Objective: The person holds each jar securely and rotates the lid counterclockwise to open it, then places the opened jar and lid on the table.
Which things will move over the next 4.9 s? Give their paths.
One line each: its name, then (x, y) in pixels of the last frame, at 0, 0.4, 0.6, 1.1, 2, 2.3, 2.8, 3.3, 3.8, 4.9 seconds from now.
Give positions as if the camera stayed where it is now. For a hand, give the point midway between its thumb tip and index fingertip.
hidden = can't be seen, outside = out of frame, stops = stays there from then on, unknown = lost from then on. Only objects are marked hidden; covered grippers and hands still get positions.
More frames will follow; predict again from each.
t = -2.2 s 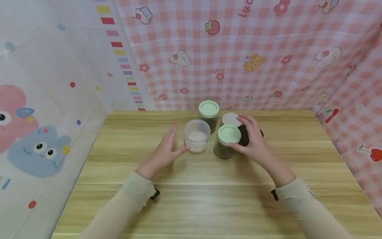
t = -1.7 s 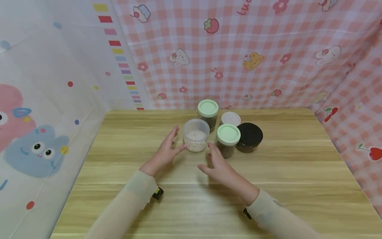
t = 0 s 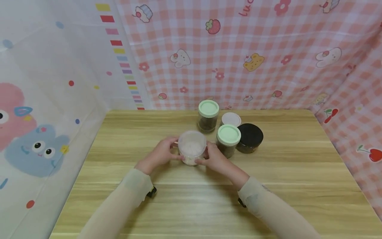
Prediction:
clear jar of white flakes: (192, 152) (198, 164) (203, 170) (208, 174) (208, 173) (207, 173) stops
clear plastic lid: (192, 143) (198, 156) (203, 162) (208, 166) (209, 166) (207, 165) (204, 165) stops
left hand: (184, 147) (189, 160) (193, 166) (198, 169) (205, 167) stops
right hand: (197, 150) (203, 159) (207, 164) (211, 168) (213, 166) (204, 163) (201, 162) (201, 166) (200, 163) (198, 166)

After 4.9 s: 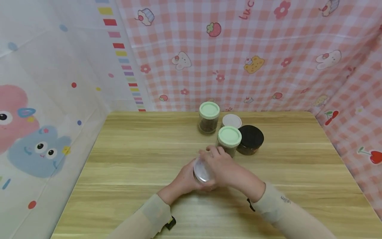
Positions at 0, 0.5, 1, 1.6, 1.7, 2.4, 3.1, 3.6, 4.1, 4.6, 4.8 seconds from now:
clear plastic lid: (204, 168) (204, 168) (204, 169) (205, 167) (204, 169) (205, 170) (238, 163) (237, 174) (237, 177) stops
right hand: (199, 167) (201, 165) (199, 169) (199, 166) (199, 168) (198, 169) (233, 159) (234, 167) (236, 172) (234, 174) (234, 174)

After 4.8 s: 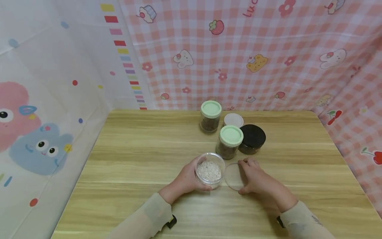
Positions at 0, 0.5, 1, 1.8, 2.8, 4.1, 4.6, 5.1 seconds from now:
clear jar of white flakes: (209, 172) (196, 172) (171, 166) (145, 140) (142, 134) stops
clear plastic lid: (236, 177) (221, 179) (196, 171) (170, 146) (168, 138) stops
left hand: (207, 169) (194, 170) (171, 165) (147, 141) (144, 134) (140, 133) (136, 127) (179, 135)
right hand: (235, 173) (221, 175) (198, 168) (173, 143) (171, 137) (199, 165) (226, 171) (242, 149)

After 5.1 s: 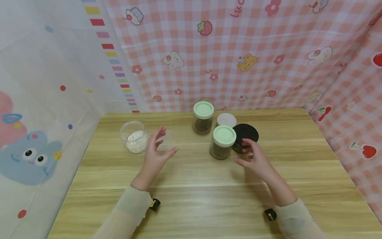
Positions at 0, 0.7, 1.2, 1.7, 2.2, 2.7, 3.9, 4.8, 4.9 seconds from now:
tall jar of dark contents: (221, 149) (221, 149) (221, 149) (217, 154) (208, 167) (202, 173) (200, 171) stops
mint green lid: (224, 136) (224, 136) (224, 136) (219, 142) (209, 153) (203, 159) (201, 158) stops
left hand: (171, 137) (207, 143) (214, 140) (209, 146) (200, 157) (194, 163) (202, 162) stops
right hand: (235, 148) (229, 143) (226, 141) (221, 147) (212, 158) (206, 164) (196, 157) stops

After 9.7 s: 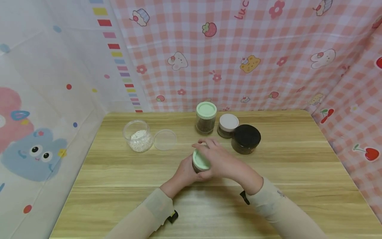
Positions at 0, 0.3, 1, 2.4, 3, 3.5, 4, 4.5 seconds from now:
mint green lid: (202, 159) (203, 158) (202, 159) (202, 157) (203, 157) (204, 157) (215, 142) (228, 156)
right hand: (194, 158) (196, 157) (195, 158) (196, 155) (196, 155) (198, 157) (209, 141) (226, 153)

